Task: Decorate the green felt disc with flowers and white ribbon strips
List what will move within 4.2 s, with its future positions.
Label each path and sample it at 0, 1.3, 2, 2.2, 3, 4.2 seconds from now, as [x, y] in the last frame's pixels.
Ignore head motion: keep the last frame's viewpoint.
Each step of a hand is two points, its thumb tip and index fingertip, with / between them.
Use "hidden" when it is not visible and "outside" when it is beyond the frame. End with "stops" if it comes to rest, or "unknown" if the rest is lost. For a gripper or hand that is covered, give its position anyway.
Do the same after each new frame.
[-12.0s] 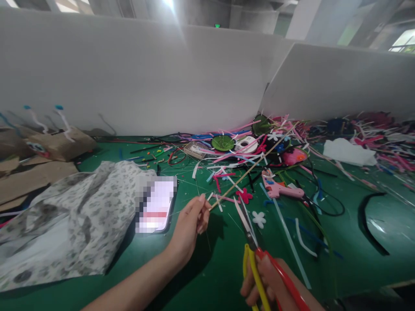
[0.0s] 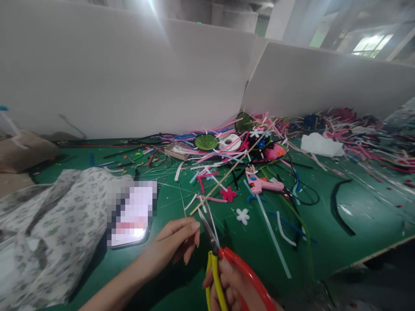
left hand: [201, 221]/[198, 244] [197, 219]/[193, 245] [196, 218]/[193, 243] [196, 218]/[192, 243] [194, 217]/[189, 240] [195, 217]/[190, 237]
right hand: [221, 251]/[205, 289] [209, 270]/[207, 290] [231, 259]/[204, 285] [234, 258]/[205, 285] [227, 260]/[204, 282] [204, 271]/[216, 288]

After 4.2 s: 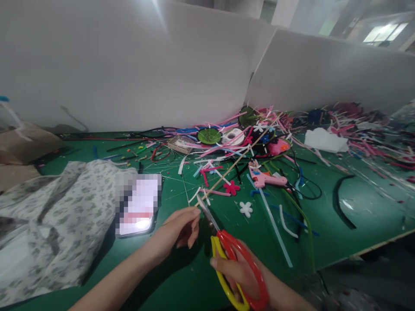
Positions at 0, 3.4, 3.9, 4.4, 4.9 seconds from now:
red and yellow handled scissors: [220, 238] hidden hidden [222, 240] [251, 237]
left hand: [200, 208]/[195, 227] [201, 210]/[197, 233] [204, 211]/[200, 236] [199, 207]/[197, 231] [199, 208]/[198, 228]

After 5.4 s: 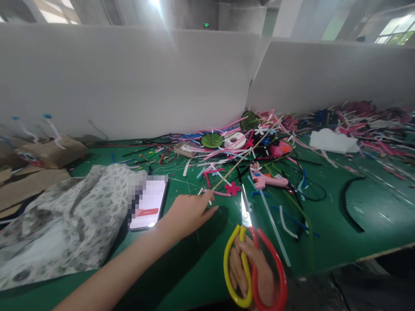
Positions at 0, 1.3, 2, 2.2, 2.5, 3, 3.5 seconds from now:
red and yellow handled scissors: [249, 235] [244, 231] [243, 230] [243, 231] [243, 231] [243, 231] [266, 237]
left hand: [214, 208]/[211, 200] [191, 210]/[192, 218] [195, 220]/[190, 230] [195, 216]/[191, 229] [199, 189]/[198, 194] [142, 63]/[134, 63] [225, 261]/[224, 264]
right hand: [239, 239]/[237, 263] [234, 240]/[224, 229] [234, 236]/[225, 224] unknown

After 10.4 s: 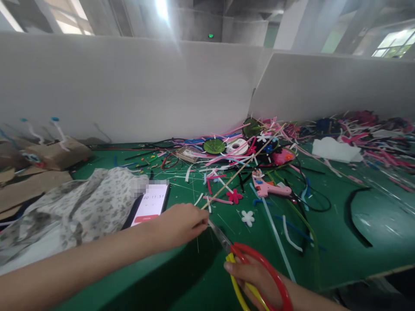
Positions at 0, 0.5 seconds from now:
red and yellow handled scissors: [233, 253] [237, 221]
thin clear strand: [209, 223] [212, 244]
left hand: [206, 223]/[203, 229] [207, 244]/[203, 252]
right hand: [225, 259]/[242, 273] [218, 243]/[228, 254]

